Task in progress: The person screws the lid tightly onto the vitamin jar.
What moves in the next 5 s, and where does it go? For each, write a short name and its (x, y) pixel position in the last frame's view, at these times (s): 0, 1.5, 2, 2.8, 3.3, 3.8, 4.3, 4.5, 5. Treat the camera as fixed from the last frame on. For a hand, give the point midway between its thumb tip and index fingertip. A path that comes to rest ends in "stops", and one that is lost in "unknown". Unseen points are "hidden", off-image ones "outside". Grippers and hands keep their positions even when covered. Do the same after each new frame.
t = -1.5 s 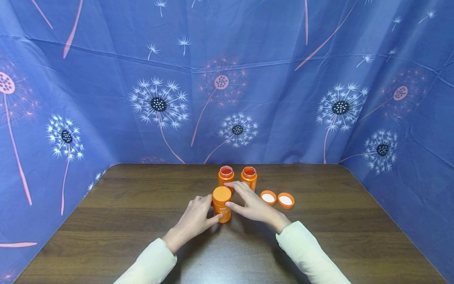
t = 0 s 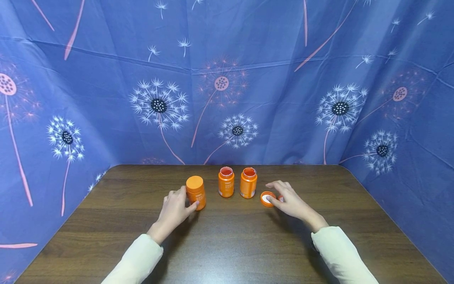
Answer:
orange vitamin jar with lid: (196, 193) (180, 187) stops
orange jar lid: (268, 199) (269, 199) (268, 199) (269, 197) (267, 196) (265, 194) (262, 194) stops
left hand: (196, 200) (180, 192) (178, 183) (198, 178) (211, 180) (219, 182) (224, 181) (227, 180) (228, 180)
right hand: (271, 194) (272, 201) (272, 201) (273, 199) (272, 198) (268, 197) (265, 196) (265, 197) (262, 197)

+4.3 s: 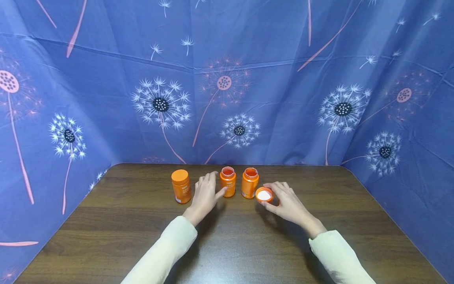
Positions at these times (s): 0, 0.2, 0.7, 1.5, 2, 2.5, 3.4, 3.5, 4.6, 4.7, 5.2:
orange vitamin jar: (228, 182) (227, 182) (228, 182) (227, 187) (228, 193) (228, 197) (230, 204) (231, 204) stops
orange jar lid: (264, 195) (263, 195) (261, 195) (260, 195) (259, 195) (256, 194) (253, 194) (252, 194) (249, 194) stops
left hand: (226, 181) (229, 180) (230, 180) (230, 185) (230, 190) (231, 195) (233, 201) (233, 202) (235, 205) stops
right hand: (267, 197) (266, 197) (263, 198) (263, 197) (263, 197) (260, 197) (255, 195) (255, 195) (252, 196) stops

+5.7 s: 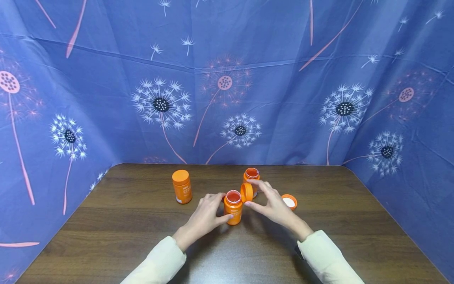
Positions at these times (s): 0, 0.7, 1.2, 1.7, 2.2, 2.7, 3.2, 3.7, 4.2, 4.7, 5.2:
orange jar lid: (247, 192) (241, 192) (237, 194) (235, 195) stops
right hand: (251, 194) (247, 196) (242, 198) (238, 200) (237, 201) (237, 201) (237, 200) (239, 197) stops

